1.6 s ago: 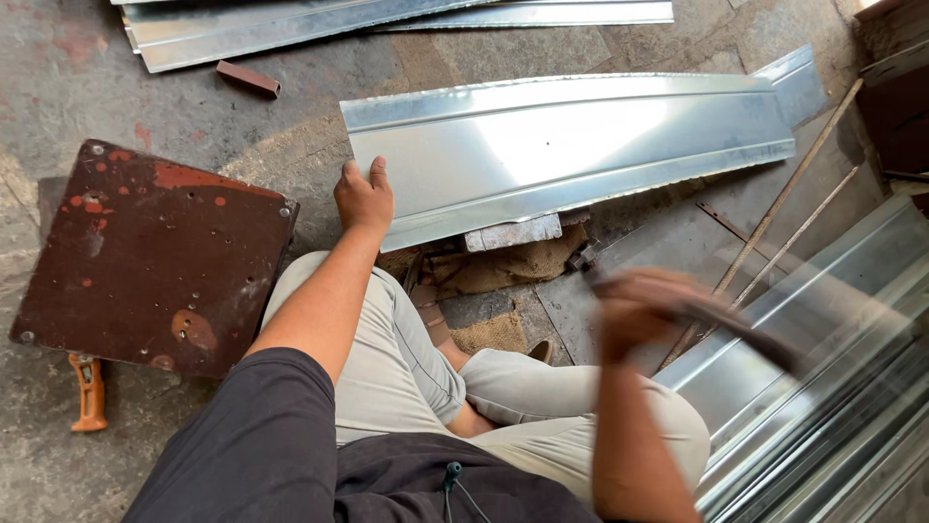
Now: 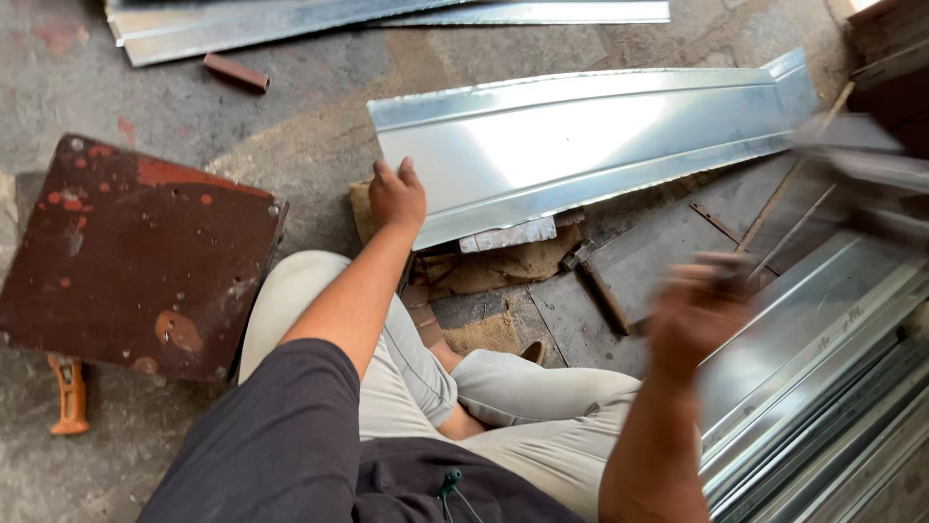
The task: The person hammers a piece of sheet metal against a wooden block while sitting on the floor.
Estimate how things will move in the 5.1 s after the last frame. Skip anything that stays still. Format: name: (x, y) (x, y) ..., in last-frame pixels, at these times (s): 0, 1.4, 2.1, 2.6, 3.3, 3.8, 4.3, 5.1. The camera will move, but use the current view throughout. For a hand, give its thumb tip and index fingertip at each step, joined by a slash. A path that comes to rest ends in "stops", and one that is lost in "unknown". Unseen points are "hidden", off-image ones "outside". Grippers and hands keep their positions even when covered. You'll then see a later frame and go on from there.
long shiny ribbed metal sheet: (584, 142) (598, 134) (607, 124) (606, 129) (607, 127) (600, 128) (601, 128) (597, 136)
dark ball-peen hammer: (798, 240) (864, 353) (846, 370) (782, 238) (784, 261) (551, 251) (496, 263) (641, 240)
left hand: (407, 157)/(391, 166) (435, 160)/(418, 167) (447, 157)/(421, 156) (448, 160)/(420, 159) (454, 160)/(426, 163) (450, 163)/(428, 168) (444, 162)/(429, 164) (440, 161)/(425, 165)
right hand: (693, 271)/(698, 268) (828, 348)/(789, 319) (829, 385)/(766, 337) (708, 308)/(689, 301) (686, 333)/(692, 301) (552, 319)/(559, 295) (507, 318)/(517, 293) (597, 310)/(609, 282)

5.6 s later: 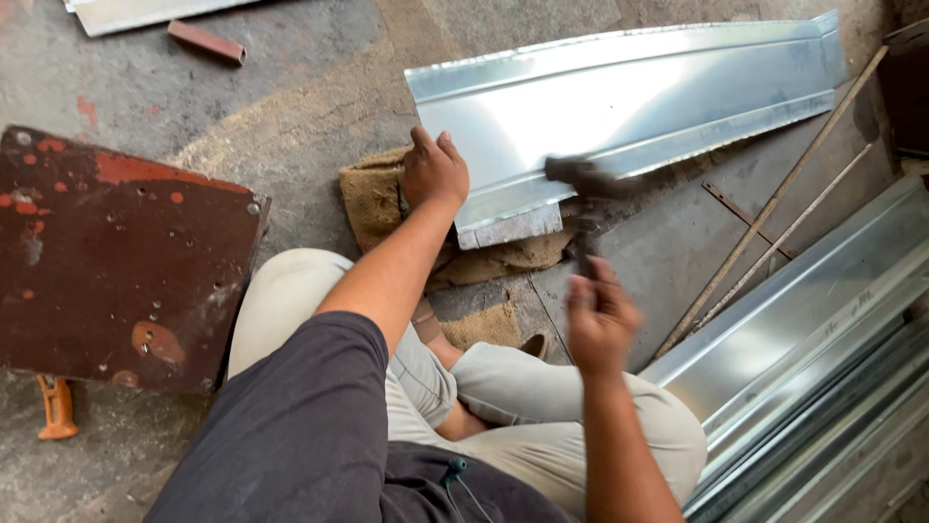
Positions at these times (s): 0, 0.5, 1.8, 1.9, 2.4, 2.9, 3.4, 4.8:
long shiny ribbed metal sheet: (624, 108) (623, 110) (634, 105) (637, 113) (634, 111) (606, 126) stops
dark ball-peen hammer: (588, 212) (518, 240) (543, 233) (581, 230) (541, 237) (652, 292) (794, 319) (556, 246)
left hand: (446, 138)/(429, 143) (442, 138)/(424, 143) (434, 130)/(410, 136) (434, 130)/(409, 135) (431, 129)/(405, 135) (421, 136)/(390, 138) (422, 139)/(387, 135) (392, 139)/(354, 133)
right hand: (577, 288)/(590, 266) (532, 292)/(536, 278) (554, 259)/(563, 239) (574, 256)/(591, 236) (540, 260)/(554, 241) (624, 300)/(628, 286) (719, 326)/(710, 305) (550, 260)/(559, 245)

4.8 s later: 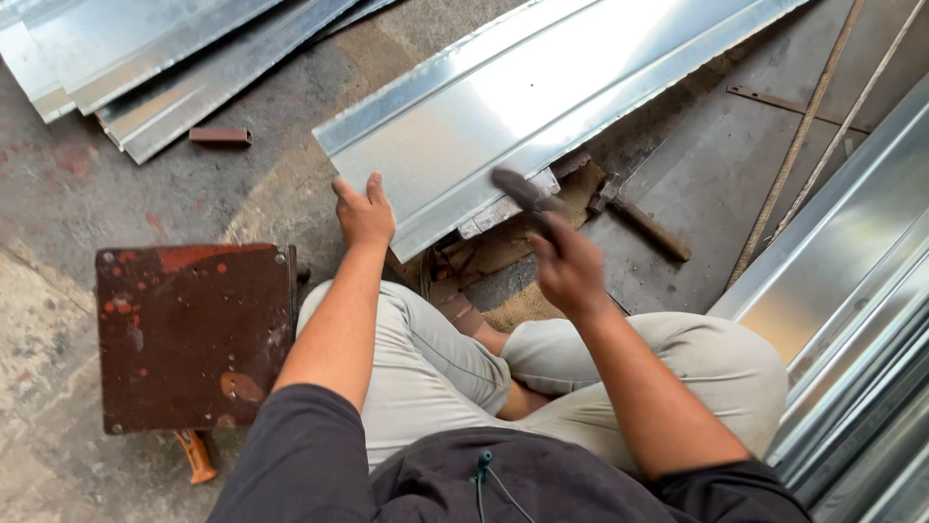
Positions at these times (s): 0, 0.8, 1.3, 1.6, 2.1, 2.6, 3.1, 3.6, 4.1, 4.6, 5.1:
long shiny ribbed metal sheet: (559, 76) (551, 71) (556, 74) (558, 79) (556, 80) (554, 82) (547, 83) (545, 83) (567, 79) (551, 87) (540, 82)
dark ball-peen hammer: (534, 211) (534, 185) (523, 202) (685, 168) (584, 154) (539, 182) (513, 213) (548, 161) (515, 201) (521, 191) (616, 209)
left hand: (375, 173)/(346, 181) (363, 170)/(332, 174) (356, 176)/(327, 182) (352, 176)/(321, 180) (344, 180)/(315, 185) (337, 183)/(309, 188) (331, 185)/(304, 192) (324, 185)/(289, 190) (361, 194)/(348, 168) (431, 197)/(406, 154) (411, 235)/(420, 179)
right hand: (531, 226)/(539, 209) (543, 212)/(550, 193) (533, 224)/(541, 209) (645, 228)/(647, 183) (588, 212)/(587, 190) (544, 219)/(546, 216) (522, 234)/(528, 222) (552, 202)/(547, 202) (521, 227)/(526, 215) (526, 217)/(527, 215) (590, 246)/(585, 228)

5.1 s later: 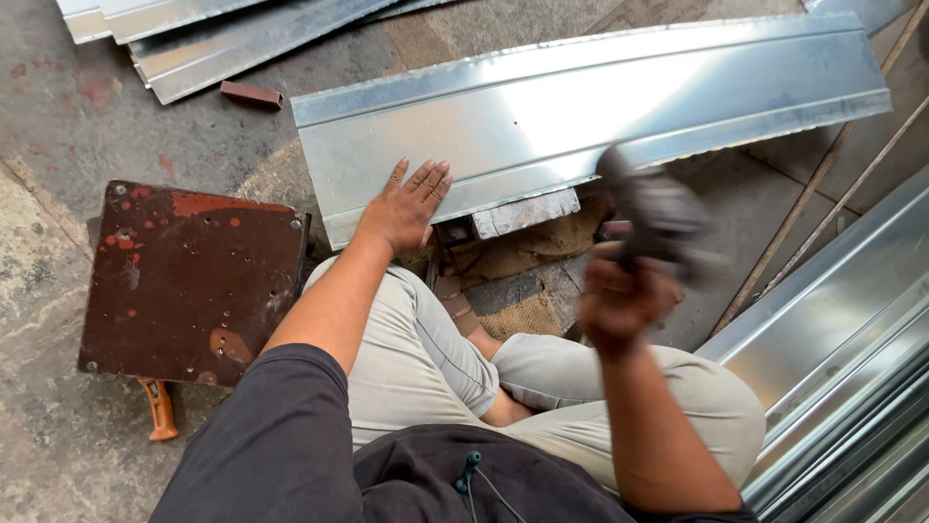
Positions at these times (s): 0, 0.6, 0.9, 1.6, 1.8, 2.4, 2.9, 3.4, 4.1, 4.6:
long shiny ribbed metal sheet: (581, 108) (579, 116) (571, 116) (573, 117) (584, 121) (571, 121) (560, 123) (559, 122) (551, 122) (545, 124)
dark ball-peen hammer: (646, 232) (621, 241) (555, 169) (695, 176) (623, 229) (629, 220) (650, 209) (631, 159) (746, 216) (581, 180)
left hand: (427, 228)/(448, 176) (403, 216)/(438, 177) (407, 225)/(429, 178) (404, 222)/(423, 176) (444, 228)/(435, 174) (397, 221)/(424, 180) (418, 218)/(439, 174) (404, 221)/(421, 174) (411, 225)/(435, 180) (433, 230)/(433, 177)
right hand: (616, 263)/(612, 246) (575, 258)/(581, 233) (568, 225)/(564, 214) (638, 241)/(626, 222) (579, 250)/(582, 232) (592, 248)/(593, 230) (619, 269)/(618, 237) (616, 230)/(599, 221) (669, 277)/(658, 236) (584, 245)/(585, 224)

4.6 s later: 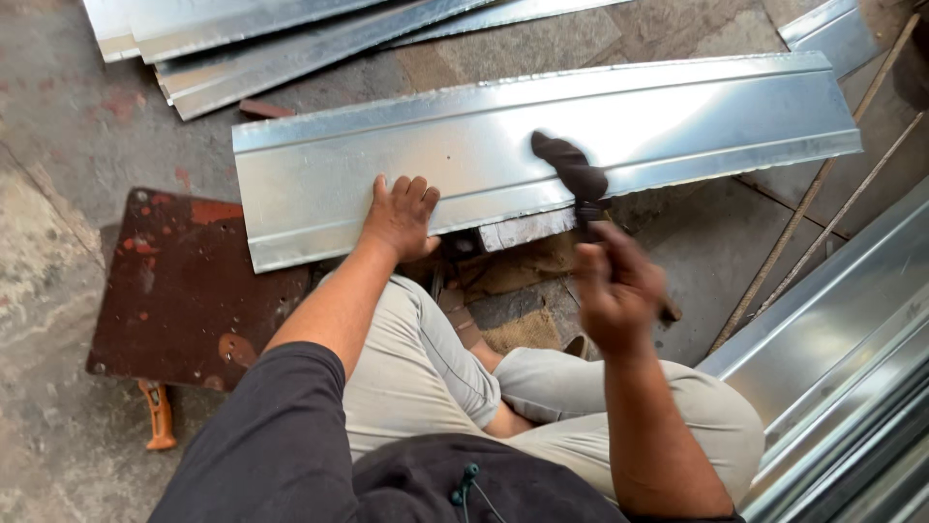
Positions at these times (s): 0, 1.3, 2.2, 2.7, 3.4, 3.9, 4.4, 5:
long shiny ribbed metal sheet: (544, 141) (521, 149) (515, 145) (510, 144) (504, 150) (489, 154) (492, 153) (478, 159)
dark ball-peen hammer: (581, 192) (707, 226) (525, 228) (530, 241) (522, 233) (555, 244) (594, 262) (666, 267)
left hand: (433, 240)/(435, 189) (424, 234)/(456, 196) (435, 223)/(469, 185) (446, 239)/(452, 191) (452, 241)/(462, 192) (437, 237)/(456, 188) (458, 243)/(460, 186) (445, 243)/(466, 195)
right hand: (583, 254)/(584, 234) (648, 281)/(638, 250) (537, 257)/(535, 255) (539, 265)/(539, 256) (535, 265)/(540, 258) (543, 275)/(550, 260) (587, 279)/(577, 266) (598, 290)/(598, 266)

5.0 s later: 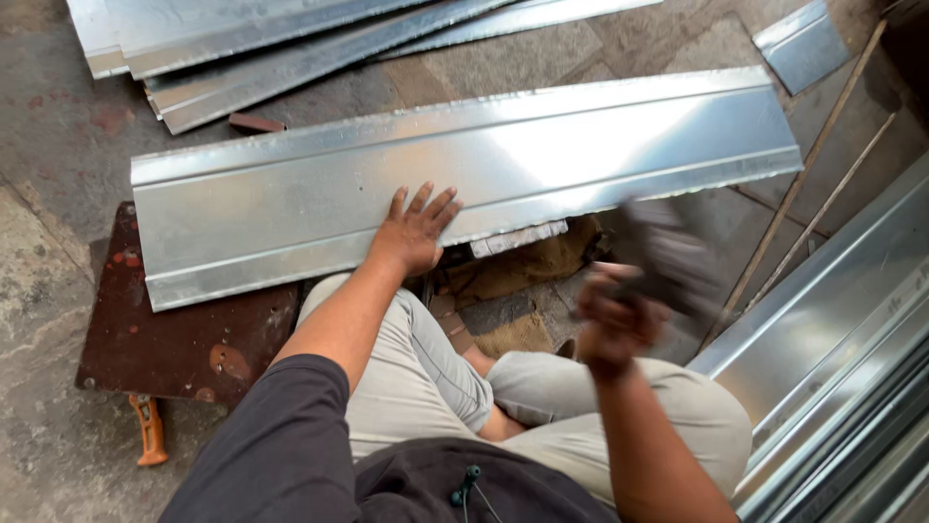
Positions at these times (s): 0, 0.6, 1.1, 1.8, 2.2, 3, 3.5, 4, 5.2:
long shiny ribbed metal sheet: (470, 166) (473, 164) (464, 166) (448, 166) (431, 162) (443, 170) (433, 168) stops
dark ball-peen hammer: (653, 269) (629, 281) (708, 209) (625, 290) (672, 245) (629, 292) (672, 286) (660, 195) (672, 191)
left hand: (438, 248)/(459, 201) (426, 245)/(452, 202) (442, 252)/(446, 201) (434, 244)/(450, 189) (435, 240)/(449, 188) (429, 243)/(443, 194) stops
right hand: (588, 292)/(588, 269) (573, 290)/(567, 270) (663, 276)/(640, 253) (582, 309)/(578, 279) (644, 312)/(644, 278) (578, 308)/(580, 279) (599, 303)/(595, 268) (628, 277)/(619, 253) (641, 277)/(631, 247)

